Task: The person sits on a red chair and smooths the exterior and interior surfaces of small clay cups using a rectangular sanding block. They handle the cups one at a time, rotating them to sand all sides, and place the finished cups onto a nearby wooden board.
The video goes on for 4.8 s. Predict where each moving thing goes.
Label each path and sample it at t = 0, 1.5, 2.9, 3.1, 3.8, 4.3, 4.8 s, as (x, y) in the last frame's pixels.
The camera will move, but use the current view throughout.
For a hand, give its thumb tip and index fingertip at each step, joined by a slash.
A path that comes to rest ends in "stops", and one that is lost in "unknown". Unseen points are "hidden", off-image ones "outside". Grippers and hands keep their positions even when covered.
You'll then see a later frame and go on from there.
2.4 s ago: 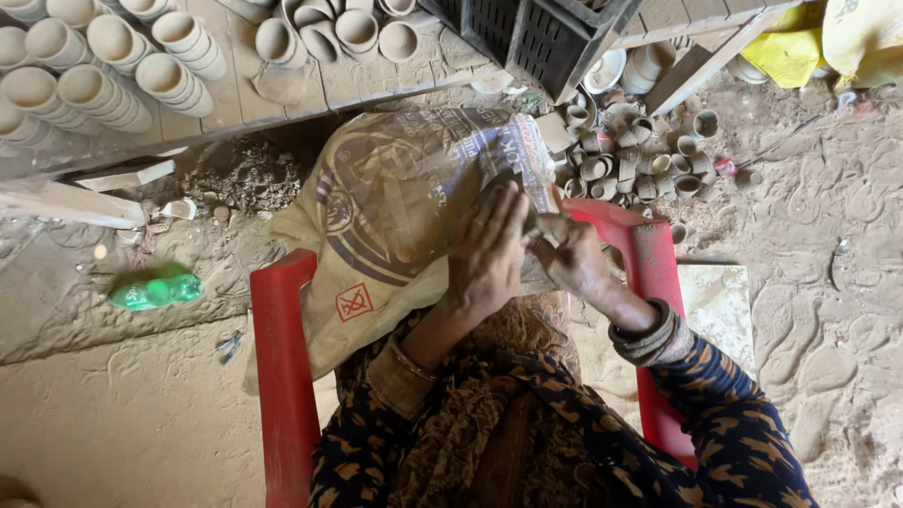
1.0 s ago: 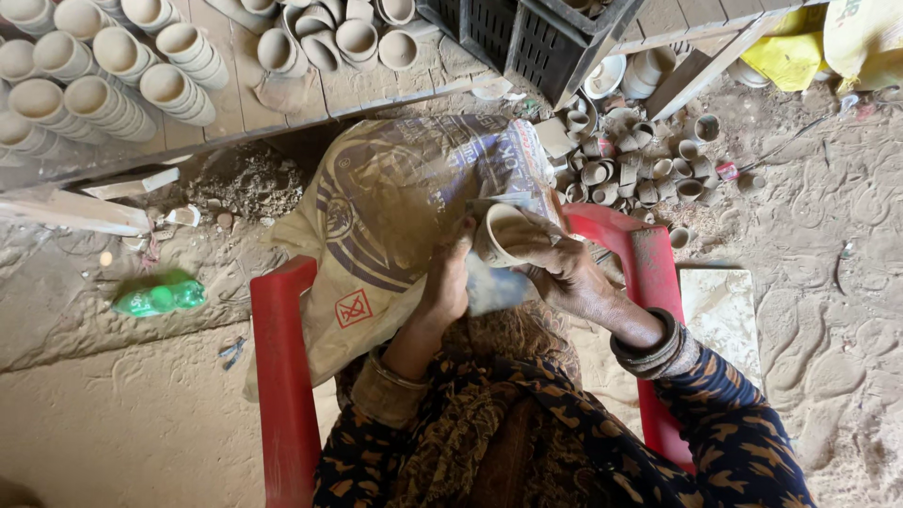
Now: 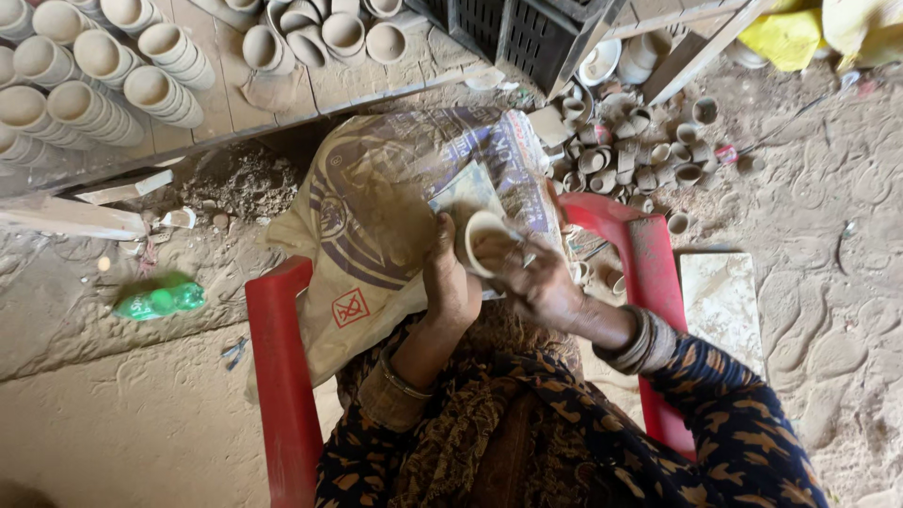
small clay cup: (490, 244) (496, 237) (515, 223) (523, 216) (517, 222) stops
rectangular sanding block: (466, 198) (459, 193) (475, 224) (497, 206) (495, 203) (506, 206) (500, 199)
left hand: (441, 221)/(479, 211) (446, 215)/(461, 183) (473, 238)/(481, 194) (503, 246)/(500, 203) (503, 235)/(503, 195) (501, 233)/(500, 198) (513, 236)/(504, 197)
right hand: (494, 275)/(485, 263) (513, 251)/(498, 232) (534, 241)/(525, 224) (525, 233)/(517, 217) stops

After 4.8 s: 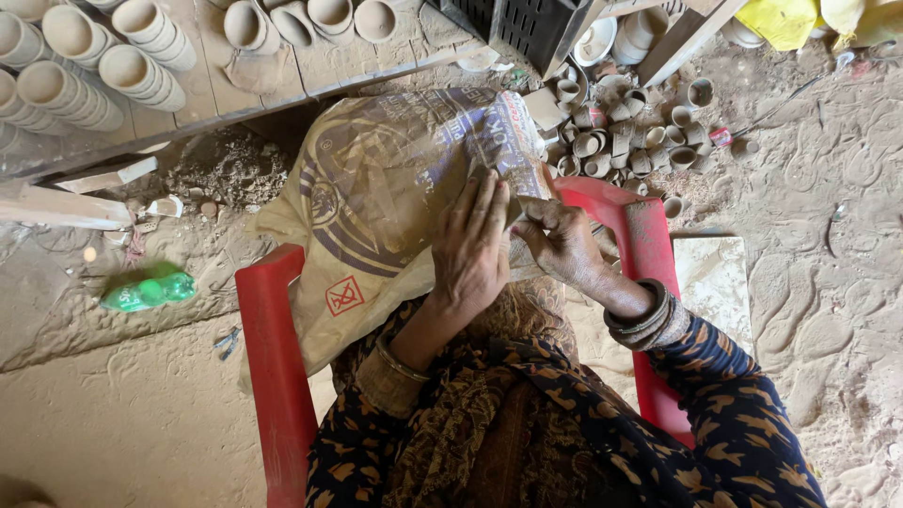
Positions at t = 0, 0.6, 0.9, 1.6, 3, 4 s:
small clay cup: (515, 213) (513, 213) (514, 209) (510, 214) (485, 225) (522, 210)
rectangular sanding block: (496, 187) (489, 179) (485, 175) hidden (465, 224) (482, 181)
left hand: (509, 225)/(500, 185) (502, 225)/(501, 188) (508, 229)/(499, 189) (499, 219)/(493, 182) (448, 219)/(472, 202) (496, 236)/(497, 202)
right hand: (517, 224)/(510, 209) (519, 224)/(507, 207) (519, 226)/(508, 206) (512, 228)/(503, 214) (499, 261)/(499, 207) (497, 243)/(511, 184)

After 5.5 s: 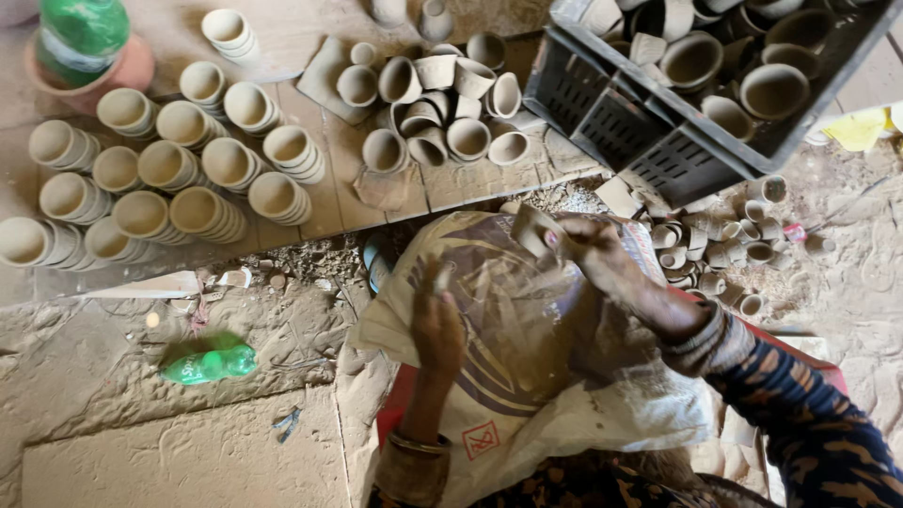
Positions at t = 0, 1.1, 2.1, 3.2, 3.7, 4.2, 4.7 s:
small clay cup: (535, 230) (263, 107) (253, 83) stops
rectangular sanding block: (442, 279) hidden (483, 260) (478, 259) (464, 271) (442, 283) (491, 305)
small clay cup: hidden hidden hidden (502, 127) (569, 220) (556, 231) (529, 285)
left hand: (441, 296)/(437, 263) (478, 295)/(469, 263) (484, 299)/(478, 264) (476, 290)/(477, 262) (458, 290)/(457, 260) (428, 289)/(438, 287) (528, 334)/(534, 297)
right hand: (556, 243)/(547, 247) (328, 125)/(318, 123) (517, 73)/(517, 77) (527, 119)/(506, 105) (579, 163)/(528, 193) (574, 192)/(535, 197) (555, 249)/(515, 272)

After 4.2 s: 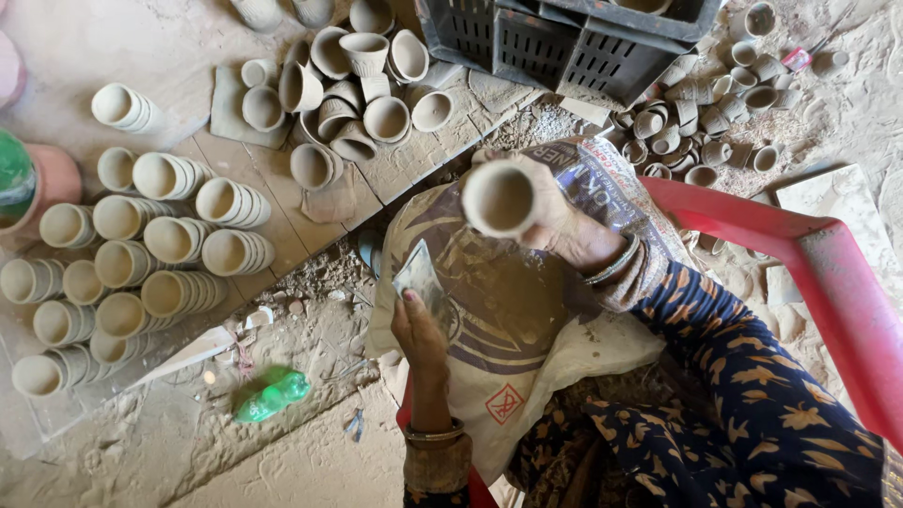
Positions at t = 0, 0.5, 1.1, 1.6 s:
rectangular sanding block: (420, 279) (462, 292) (535, 314) hidden
small clay cup: (499, 198) (501, 255) (515, 281) (525, 296)
left hand: (405, 292)/(420, 283) (486, 322)/(479, 286) (490, 294)/(486, 248) (516, 283)/(520, 242)
right hand: (502, 152)/(466, 171) (513, 211)/(485, 245) (514, 287)/(505, 271) (507, 302)/(524, 292)

